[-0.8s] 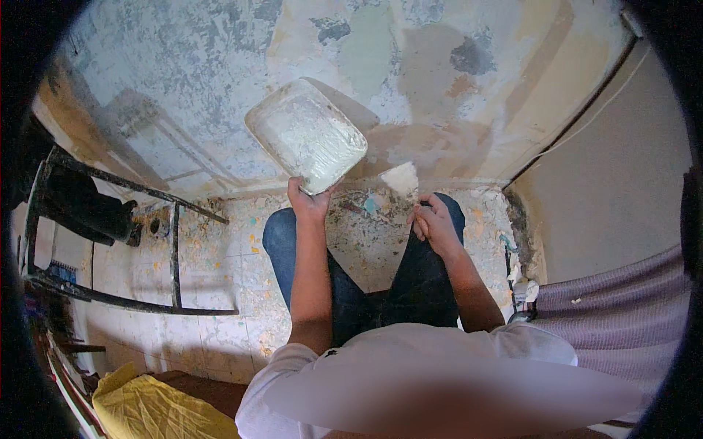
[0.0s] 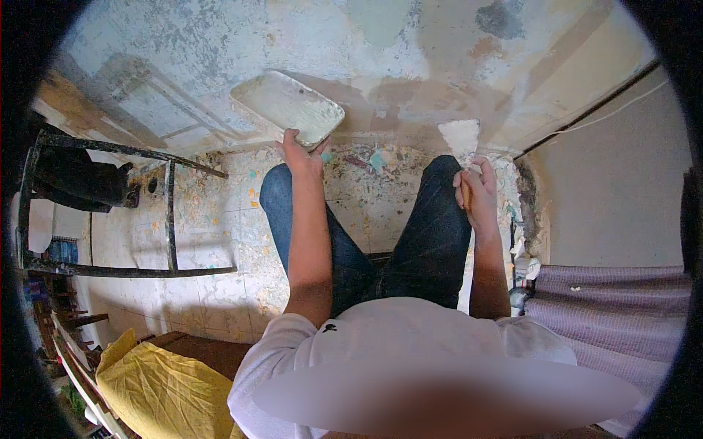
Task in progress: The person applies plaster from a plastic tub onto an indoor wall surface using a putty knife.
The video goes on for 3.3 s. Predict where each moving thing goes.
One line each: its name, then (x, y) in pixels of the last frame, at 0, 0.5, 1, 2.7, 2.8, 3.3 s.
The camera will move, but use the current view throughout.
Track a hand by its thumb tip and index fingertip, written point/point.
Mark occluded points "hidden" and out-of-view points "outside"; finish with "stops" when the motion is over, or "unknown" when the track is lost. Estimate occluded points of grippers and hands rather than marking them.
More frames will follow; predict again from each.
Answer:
white plastic plaster tub: (288, 108) (347, 120) (320, 105) (283, 95) (283, 93) (293, 92)
putty knife with wooden handle: (462, 154) (418, 173) (425, 134) (396, 93) (404, 92) (401, 88)
left hand: (294, 130)/(292, 125) (343, 138)/(350, 127) (322, 129)/(329, 117) (291, 146)/(290, 121) (290, 140)/(288, 119) (299, 139)/(291, 118)
right hand: (465, 171)/(468, 162) (420, 186)/(418, 166) (428, 154)/(426, 142) (400, 106)/(400, 101) (404, 105)/(403, 98) (400, 101)/(402, 93)

